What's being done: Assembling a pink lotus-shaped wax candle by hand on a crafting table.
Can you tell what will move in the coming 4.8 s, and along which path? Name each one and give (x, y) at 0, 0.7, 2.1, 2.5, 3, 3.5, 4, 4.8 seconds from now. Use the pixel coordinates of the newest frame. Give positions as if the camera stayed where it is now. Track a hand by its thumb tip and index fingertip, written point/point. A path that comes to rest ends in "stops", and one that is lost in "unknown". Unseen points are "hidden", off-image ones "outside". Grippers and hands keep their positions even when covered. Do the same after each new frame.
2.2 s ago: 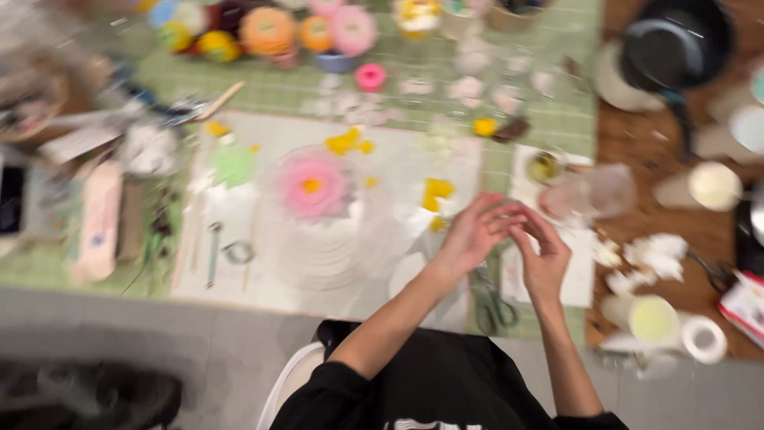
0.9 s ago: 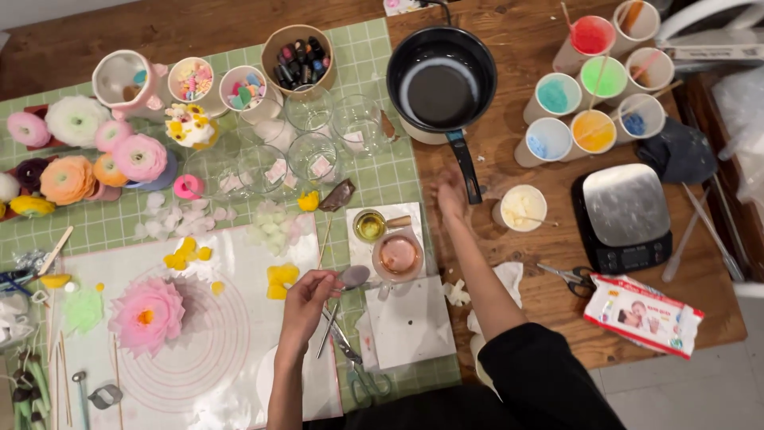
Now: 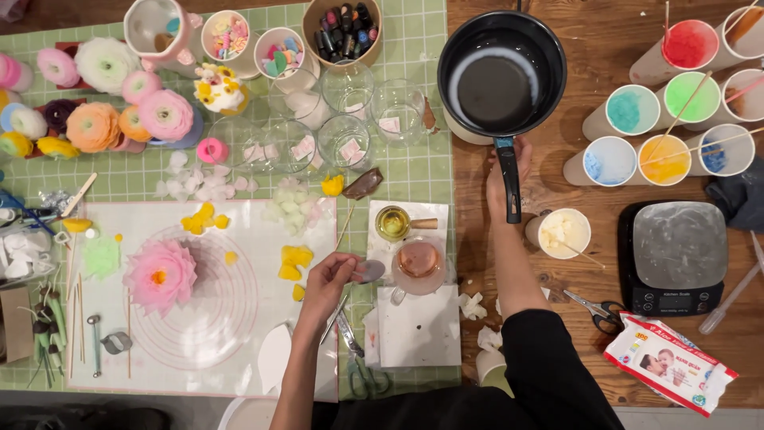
left hand: (352, 262)/(360, 260) (326, 280)/(353, 275) (366, 343)/(392, 350) (315, 346)/(319, 326) (126, 282)/(139, 272) (148, 264)/(171, 254) (156, 254)/(168, 231) (168, 290)/(159, 250)
right hand: (505, 144)/(511, 135) (461, 308)/(459, 302) (351, 398)/(357, 375) (361, 355)/(357, 336) (215, 286)/(233, 271) (196, 260)/(209, 257) (205, 262)/(212, 259) (182, 289)/(199, 265)

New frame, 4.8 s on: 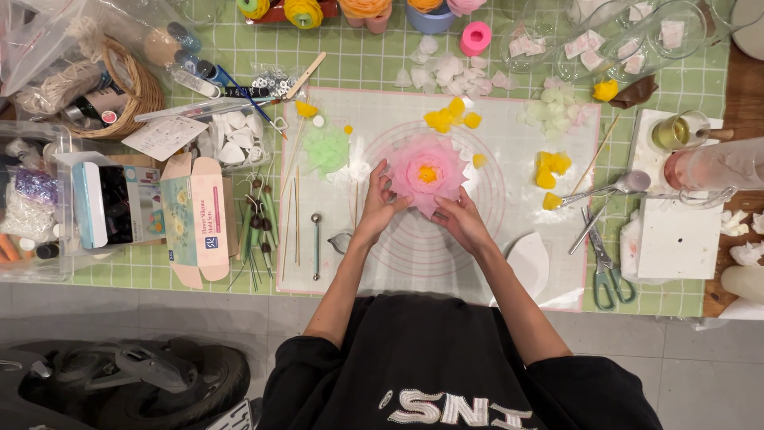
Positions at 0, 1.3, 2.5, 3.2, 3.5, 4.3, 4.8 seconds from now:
left hand: (411, 203)/(386, 161) (398, 198)/(385, 169) (394, 194)/(385, 162) (412, 140)/(410, 139) (407, 134)/(408, 132) (408, 189)/(385, 148) (428, 199)/(380, 148)
right hand: (438, 201)/(440, 179) (423, 210)/(442, 181) (452, 201)/(456, 179) (447, 191)/(456, 171) (453, 187)/(459, 171) (463, 185)/(459, 168) (444, 185)/(462, 158)

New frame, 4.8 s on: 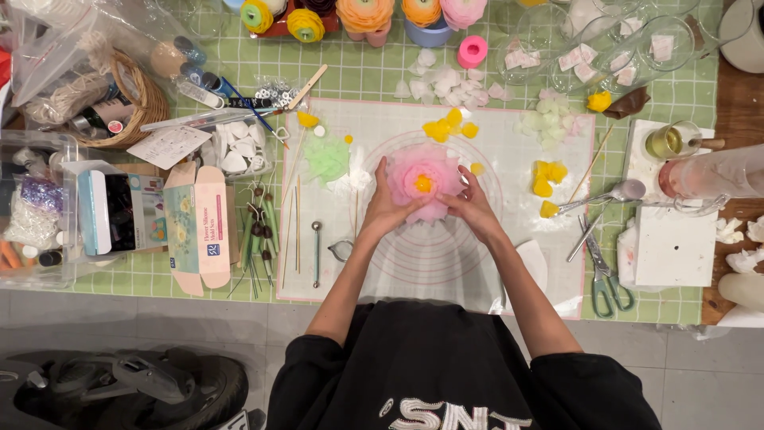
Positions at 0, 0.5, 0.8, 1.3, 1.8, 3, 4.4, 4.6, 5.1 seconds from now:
pink lotus wax flower: (423, 183) (424, 185) (425, 184) (426, 183) (425, 181) (420, 182) (459, 204) stops
left hand: (426, 206)/(380, 157) (422, 212)/(384, 154) (418, 193)/(385, 154) (410, 189)/(386, 153) (403, 188)/(382, 157) (381, 160)/(393, 158) (437, 179)/(440, 178) (417, 178)/(422, 177) (430, 204)/(432, 190)
right hand: (442, 193)/(460, 167) (438, 204)/(452, 171) (439, 191)/(457, 172) (447, 187)/(458, 169) (464, 173)/(459, 171) (456, 181)/(451, 181) (504, 206)/(491, 205) (513, 204)/(498, 201) (496, 206)/(487, 201)

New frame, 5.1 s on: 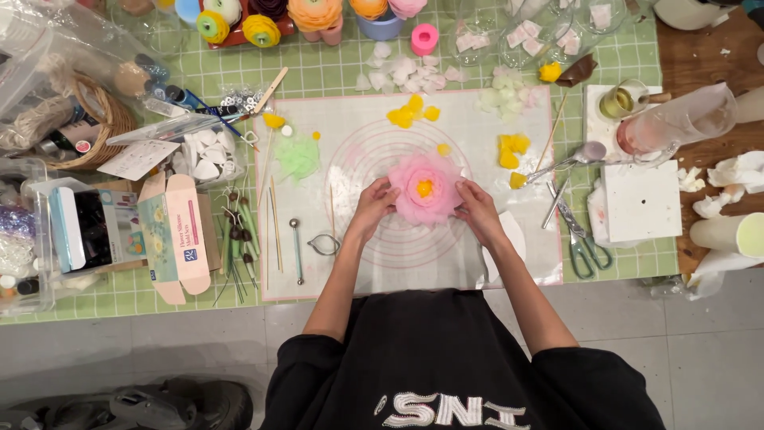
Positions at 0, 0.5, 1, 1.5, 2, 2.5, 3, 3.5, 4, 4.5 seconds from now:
left hand: (398, 190)/(399, 177) (404, 196)/(393, 172) (416, 205)/(389, 164) (410, 182)/(384, 159) (408, 173)/(389, 149) (411, 161)/(390, 146) (414, 189)/(395, 147) (415, 198)/(389, 151) (408, 192)/(386, 158) (399, 189)/(392, 177)
right hand: (461, 182)/(453, 181) (455, 187)/(454, 179) (446, 199)/(459, 174) (447, 197)/(455, 175) (449, 193)/(456, 172) (451, 170)/(455, 163) (452, 168)/(454, 163) (453, 168)/(454, 164) (453, 174)/(450, 169) (457, 174)/(455, 170)

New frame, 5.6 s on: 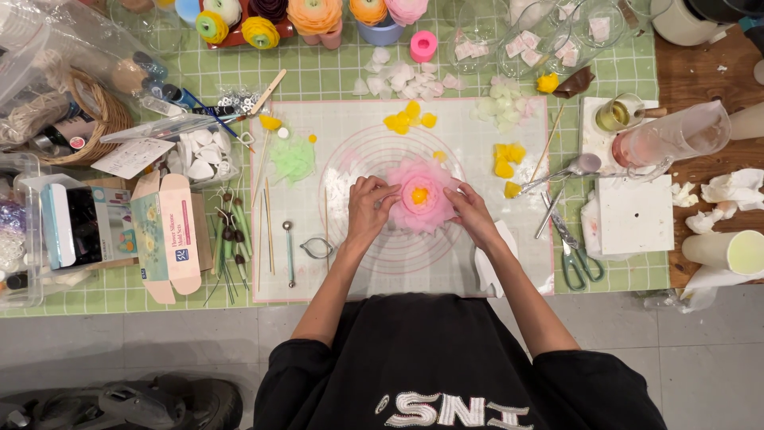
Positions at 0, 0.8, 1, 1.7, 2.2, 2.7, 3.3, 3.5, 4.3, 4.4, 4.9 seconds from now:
left hand: (400, 200)/(400, 186) (394, 198)/(393, 185) (394, 196)/(394, 187) (413, 222)/(404, 210) (409, 218)/(401, 214) (407, 218)/(402, 214) (408, 215)/(406, 208) (409, 216)/(404, 212) (411, 220)/(412, 203) (404, 219)/(404, 203) (380, 210)/(378, 203)
right hand: (447, 190)/(445, 182) (454, 209)/(455, 192) (449, 208)/(448, 195) (443, 212)/(446, 194) (442, 202)/(443, 190) (442, 202)/(443, 192) (429, 210)/(428, 199) (429, 209)/(428, 199) (435, 215)/(437, 199) (435, 223)/(441, 209) (429, 222)/(438, 215)

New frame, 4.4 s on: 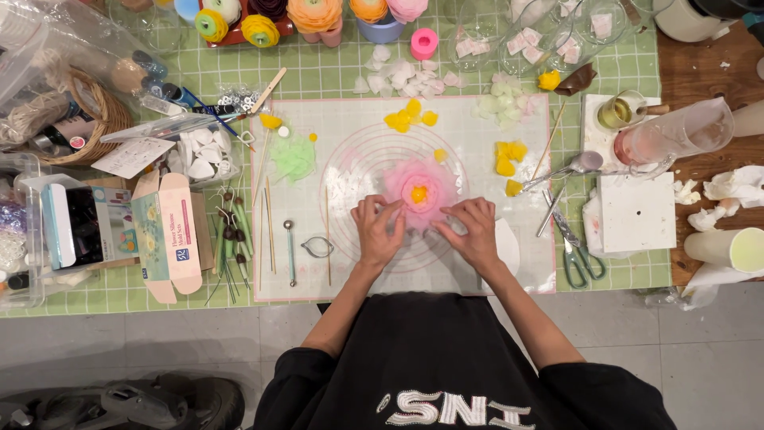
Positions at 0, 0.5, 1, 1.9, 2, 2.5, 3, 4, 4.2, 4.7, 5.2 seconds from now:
left hand: (404, 217)/(404, 201) (381, 208)/(378, 201) (381, 206)/(376, 199) (388, 181)/(387, 170) (395, 188)/(394, 178) (408, 201)/(406, 189) (387, 200)/(383, 188) (386, 195)/(383, 186) (383, 201)/(380, 192) (394, 207)/(390, 201) (392, 206)/(390, 202)
right hand: (436, 221)/(442, 207) (430, 220)/(438, 213) (430, 219)/(439, 215) (450, 186)/(448, 173) (451, 185)/(448, 170) (454, 181)/(450, 171) (467, 171)/(463, 156) (467, 177)/(464, 166) (474, 187)/(470, 174) (467, 195)/(466, 182) (467, 192)/(466, 185)

